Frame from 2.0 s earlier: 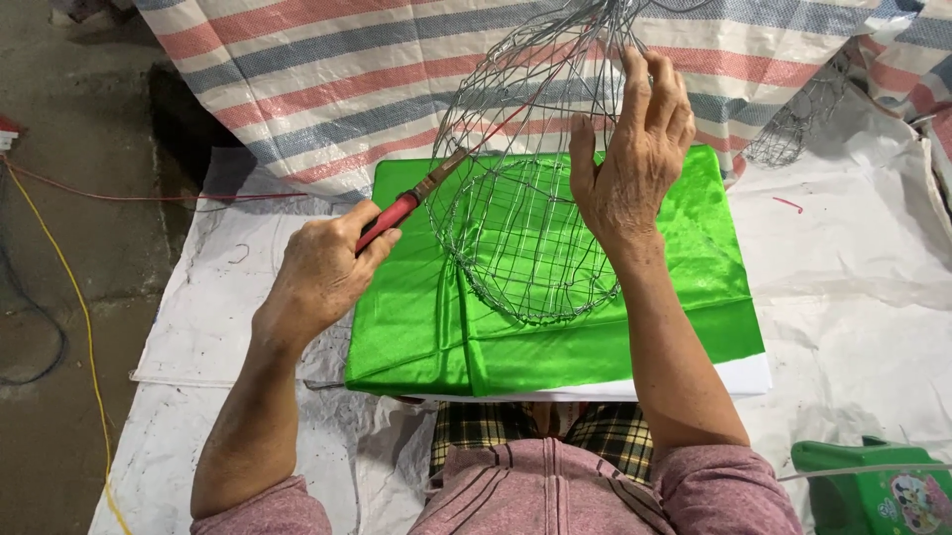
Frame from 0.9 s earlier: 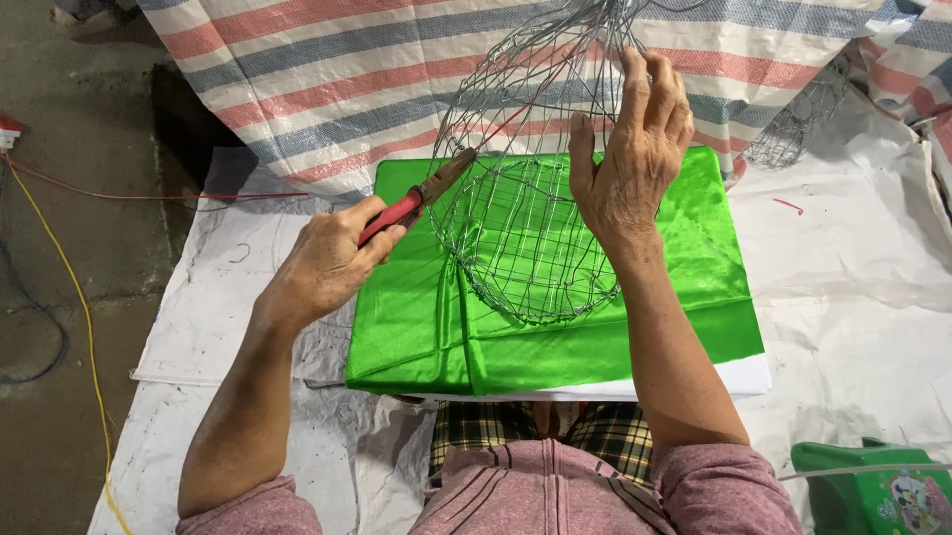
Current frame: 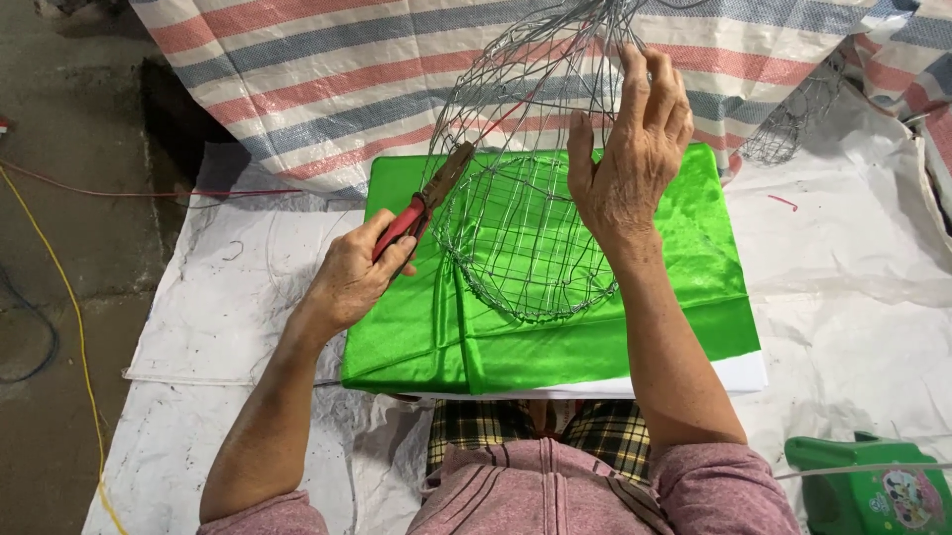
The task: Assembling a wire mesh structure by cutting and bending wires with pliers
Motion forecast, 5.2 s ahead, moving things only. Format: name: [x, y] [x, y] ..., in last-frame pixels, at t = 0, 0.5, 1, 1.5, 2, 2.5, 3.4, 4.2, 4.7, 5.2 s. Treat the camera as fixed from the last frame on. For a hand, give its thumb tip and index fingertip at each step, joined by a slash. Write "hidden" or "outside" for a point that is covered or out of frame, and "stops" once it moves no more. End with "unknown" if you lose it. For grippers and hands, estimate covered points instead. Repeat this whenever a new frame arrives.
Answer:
red-handled pliers: [418, 210] [426, 217] [434, 220] [410, 221] [432, 229] [442, 224] [456, 228] [455, 243] stops
left hand: [413, 246]/[410, 243] [423, 243]/[432, 233] [433, 246]/[440, 233] [405, 257]/[406, 241] [421, 263]/[421, 243] [434, 257]/[436, 240] [463, 260]/[465, 236] [451, 279]/[452, 252] [448, 275]/[444, 253] [454, 276]/[453, 246]

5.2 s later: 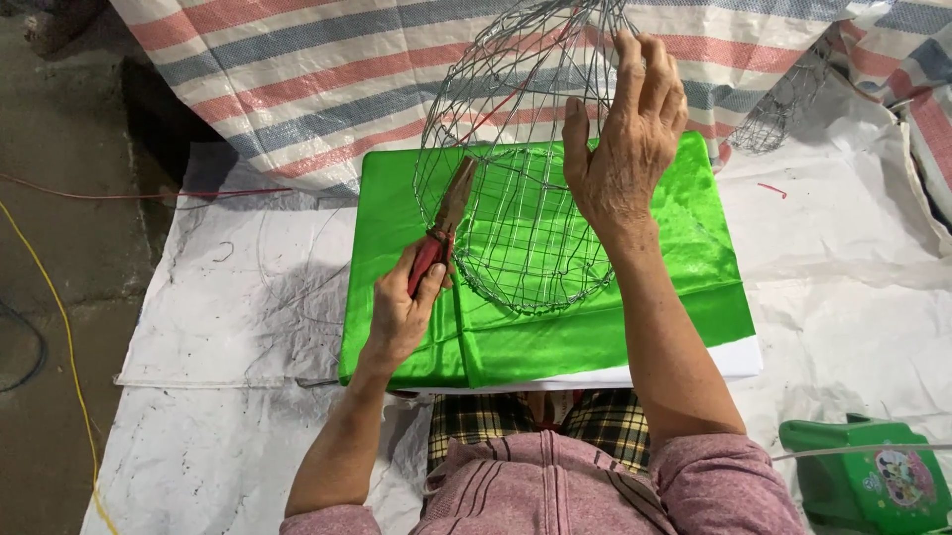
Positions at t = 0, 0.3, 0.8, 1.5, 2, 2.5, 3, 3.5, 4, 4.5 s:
left hand: [443, 269]/[441, 239] [451, 269]/[442, 242] [446, 266]/[430, 234] [439, 261]/[419, 234] [449, 257]/[434, 228] [439, 250]/[418, 222] [440, 249]/[419, 220] [440, 261]/[420, 237] [448, 259]/[431, 235] [456, 251]/[440, 225]

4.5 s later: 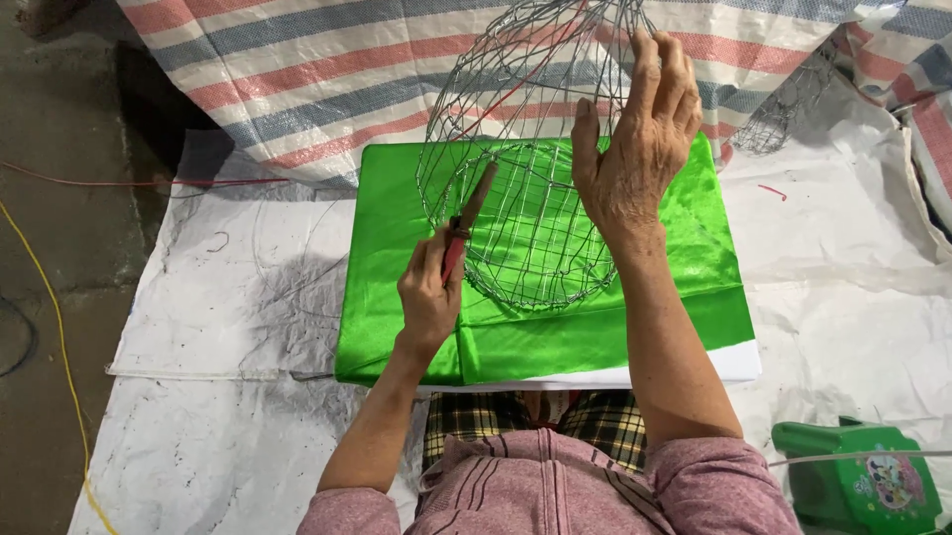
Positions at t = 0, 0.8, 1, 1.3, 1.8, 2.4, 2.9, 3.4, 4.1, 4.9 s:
red-handled pliers: [458, 232] [445, 227] [463, 229] [448, 226] [465, 231] [486, 269] [492, 250] [446, 251] [398, 289] [369, 156]
wire mesh cage: [533, 149] [536, 147] [538, 150] [539, 150] [538, 152] [538, 159] [541, 156] [540, 158] [527, 167] [535, 159]
left hand: [459, 248]/[444, 222] [451, 250]/[433, 225] [461, 245]/[451, 220] [454, 248]/[435, 221] [465, 253]/[452, 227] [487, 298]/[475, 271] [496, 273]/[479, 245] [456, 281]/[455, 262] [408, 323]/[413, 304] [374, 191]/[383, 172]
right hand: [588, 98]/[639, 35] [590, 100]/[641, 33] [592, 98]/[646, 33] [590, 101]/[641, 33] [599, 96]/[649, 34] [591, 98]/[644, 36] [591, 102]/[643, 39] [595, 98]/[648, 36] [574, 94]/[646, 40] [619, 92]/[662, 26]

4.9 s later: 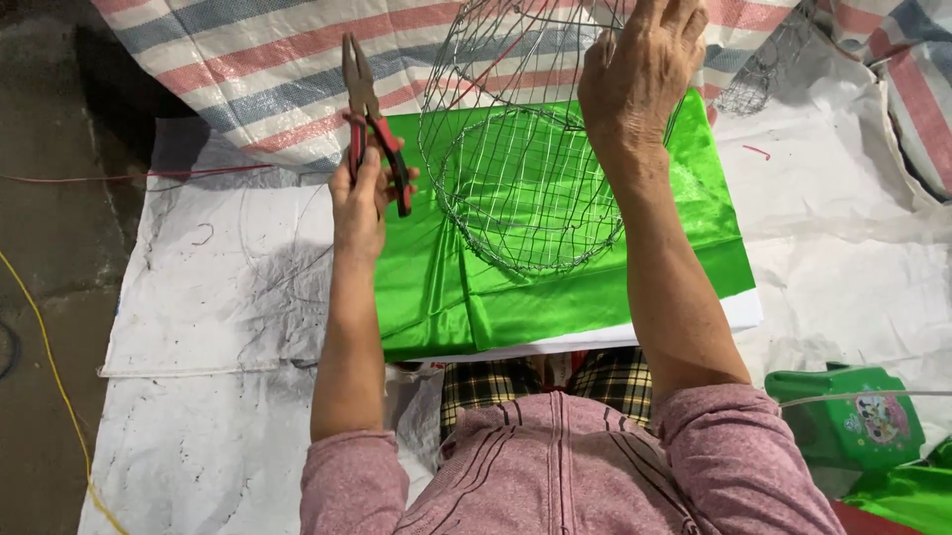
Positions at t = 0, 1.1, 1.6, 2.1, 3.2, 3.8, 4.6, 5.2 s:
red-handled pliers: [367, 119] [282, 118] [315, 237] [316, 247] [459, 249] [467, 220] [447, 191] [411, 189]
left hand: [374, 155]/[382, 136] [299, 155]/[307, 126] [321, 246]/[324, 244] [327, 267]/[333, 255] [461, 289]/[474, 264] [472, 256]/[462, 229] [453, 229]/[437, 197] [424, 226]/[406, 196]

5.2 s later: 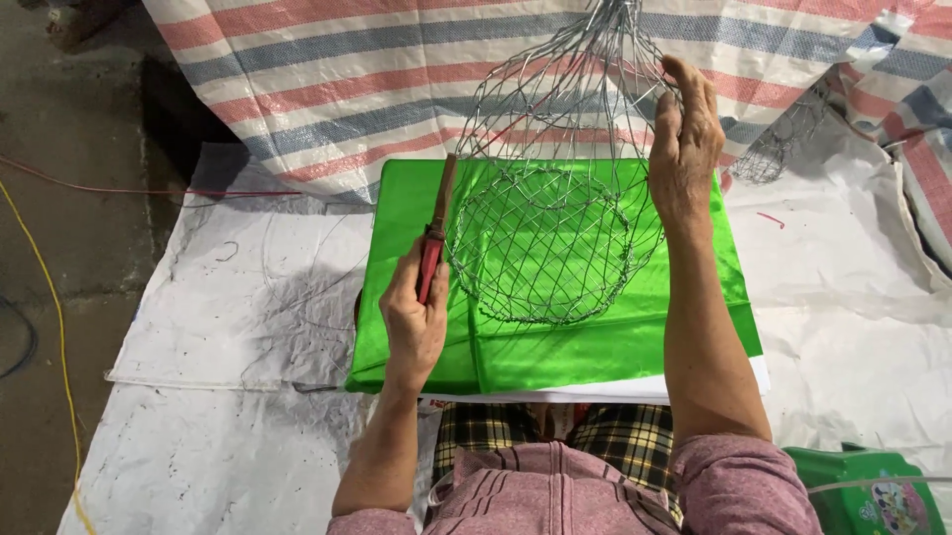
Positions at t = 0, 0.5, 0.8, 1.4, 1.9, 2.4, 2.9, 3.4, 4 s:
red-handled pliers: [434, 232] [438, 230] [467, 237] [458, 228] [450, 223] [451, 206] [464, 229] [413, 229] [506, 302]
left hand: [443, 267]/[429, 238] [445, 262]/[425, 229] [465, 266]/[450, 233] [456, 261]/[443, 229] [455, 257]/[440, 225] [446, 235]/[430, 208] [456, 240]/[443, 214] [430, 256]/[424, 236] [475, 324]/[500, 335]
right hand: [669, 96]/[665, 60] [676, 102]/[669, 64] [674, 101]/[668, 63] [681, 103]/[673, 64] [678, 102]/[673, 64] [677, 101]/[672, 63] [681, 104]/[676, 63] [676, 97]/[692, 57] [479, 325]/[475, 332]

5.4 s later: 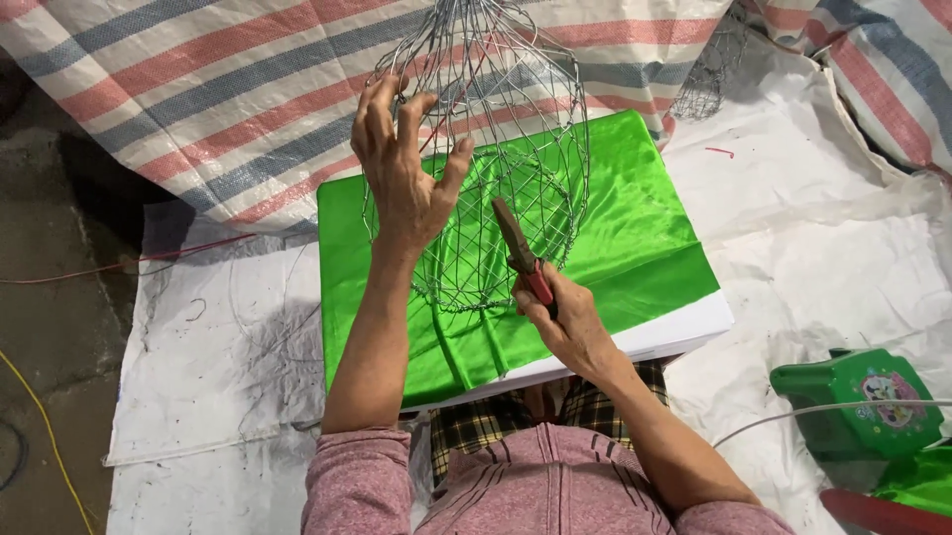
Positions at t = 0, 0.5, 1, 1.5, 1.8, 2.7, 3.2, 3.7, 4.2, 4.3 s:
red-handled pliers: [527, 263] [536, 251] [553, 243] [578, 210] [575, 212] [603, 257] [607, 262] [616, 263] [590, 298] [583, 301]
left hand: [467, 138]/[434, 100] [465, 139]/[438, 103] [462, 139]/[437, 105] [461, 139]/[437, 105] [458, 141]/[434, 104] [430, 93]/[421, 68] [404, 46]/[399, 8] [390, 25]/[380, 15] [407, 52]/[399, 30] [421, 53]/[413, 39]
right hand: [522, 298]/[520, 288] [525, 282]/[521, 262] [540, 275]/[534, 249] [562, 241]/[559, 231] [563, 244]/[561, 233] [590, 286]/[579, 266] [593, 289]/[582, 270] [604, 292]/[616, 271] [593, 321]/[587, 300] [590, 327]/[581, 304]

